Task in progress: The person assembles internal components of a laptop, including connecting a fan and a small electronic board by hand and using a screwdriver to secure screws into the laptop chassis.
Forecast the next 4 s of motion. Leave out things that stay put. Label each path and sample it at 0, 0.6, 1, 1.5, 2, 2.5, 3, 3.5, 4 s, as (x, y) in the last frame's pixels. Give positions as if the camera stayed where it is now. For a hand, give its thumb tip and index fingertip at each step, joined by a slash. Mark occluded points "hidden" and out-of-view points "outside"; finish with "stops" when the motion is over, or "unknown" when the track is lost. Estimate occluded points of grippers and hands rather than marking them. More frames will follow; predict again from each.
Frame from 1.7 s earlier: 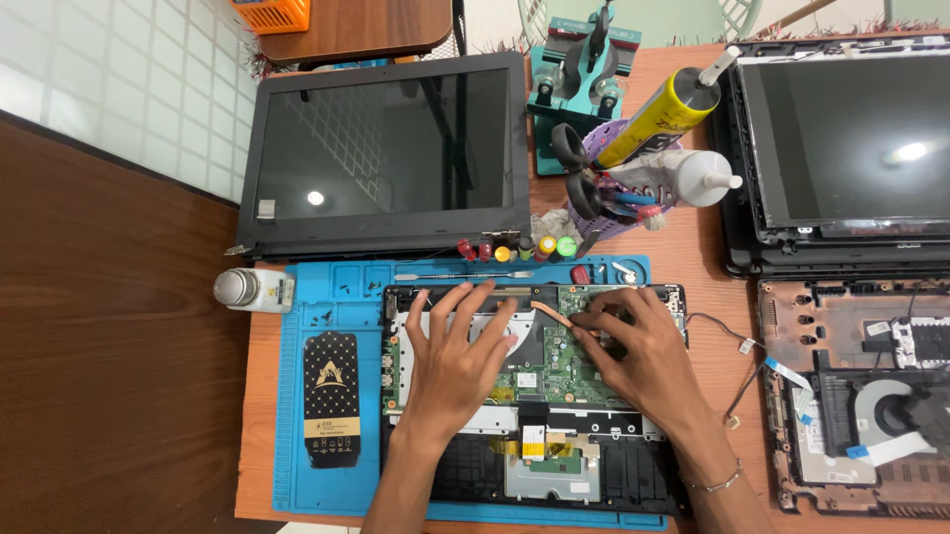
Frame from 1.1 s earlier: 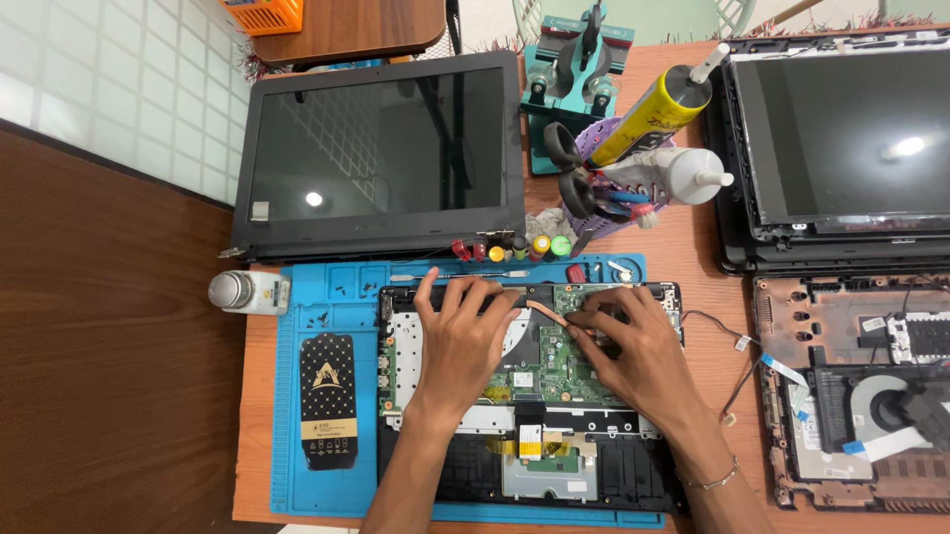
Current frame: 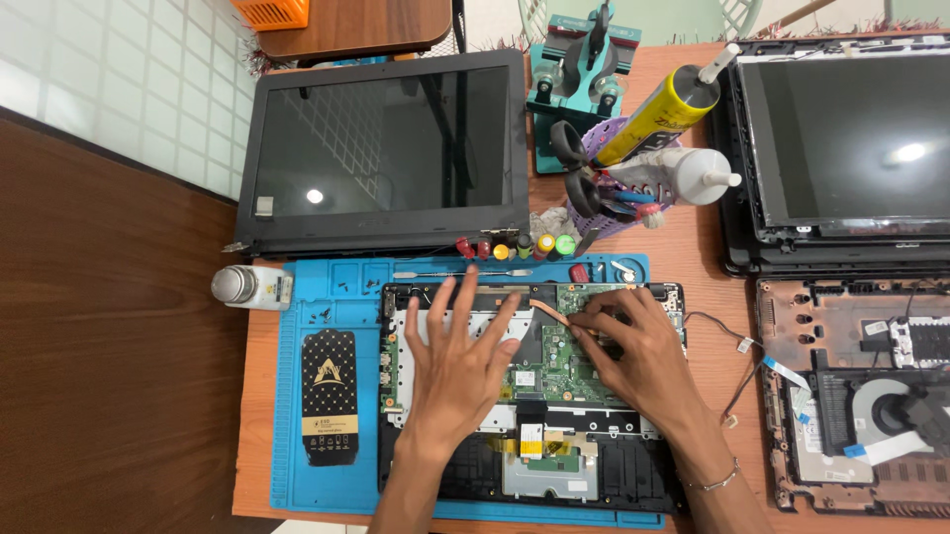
left hand: (517, 344)/(516, 300) (519, 346)/(519, 299) (475, 345)/(473, 302) (475, 349)/(472, 307) (482, 353)/(463, 307) (477, 355)/(472, 317) (487, 346)/(472, 305) (502, 342)/(479, 293) (530, 353)/(514, 296)

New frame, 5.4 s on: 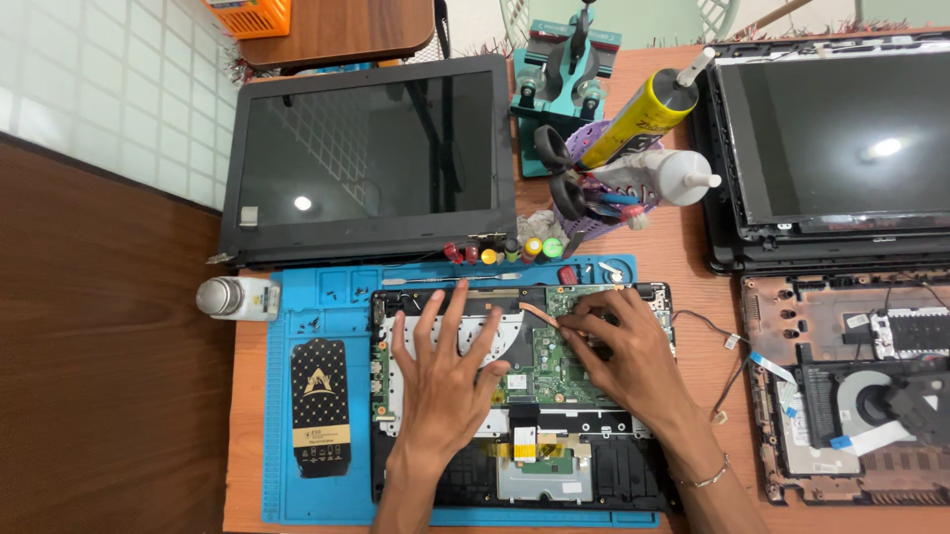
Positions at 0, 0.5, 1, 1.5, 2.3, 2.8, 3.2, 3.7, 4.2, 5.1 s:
left hand: (509, 360)/(498, 314) (503, 354)/(494, 310) (527, 353)/(516, 300) (480, 350)/(464, 304) (519, 360)/(490, 304) (541, 362)/(523, 301) (535, 366)/(527, 317) (533, 366)/(524, 321) (518, 365)/(507, 322) (523, 365)/(512, 322)

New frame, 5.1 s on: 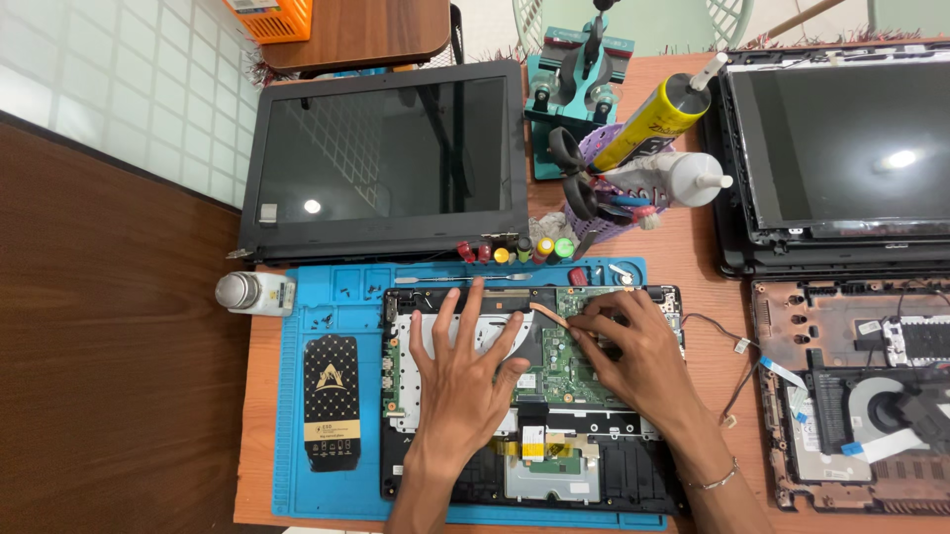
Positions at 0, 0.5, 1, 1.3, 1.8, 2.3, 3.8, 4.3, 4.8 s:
left hand: (530, 363)/(519, 321) (535, 361)/(524, 322) (539, 360)/(529, 321) (536, 361)/(529, 322) (521, 362)/(507, 318) (487, 352)/(463, 310) (546, 368)/(534, 308) (558, 373)/(544, 314) (528, 367)/(504, 308)
right hand: (577, 337)/(575, 323) (577, 337)/(574, 323) (576, 337)/(573, 323) (577, 337)/(574, 323) (578, 338)/(575, 324) (578, 339)/(575, 325) (578, 339)/(575, 325) (580, 341)/(577, 327) (604, 350)/(605, 340)

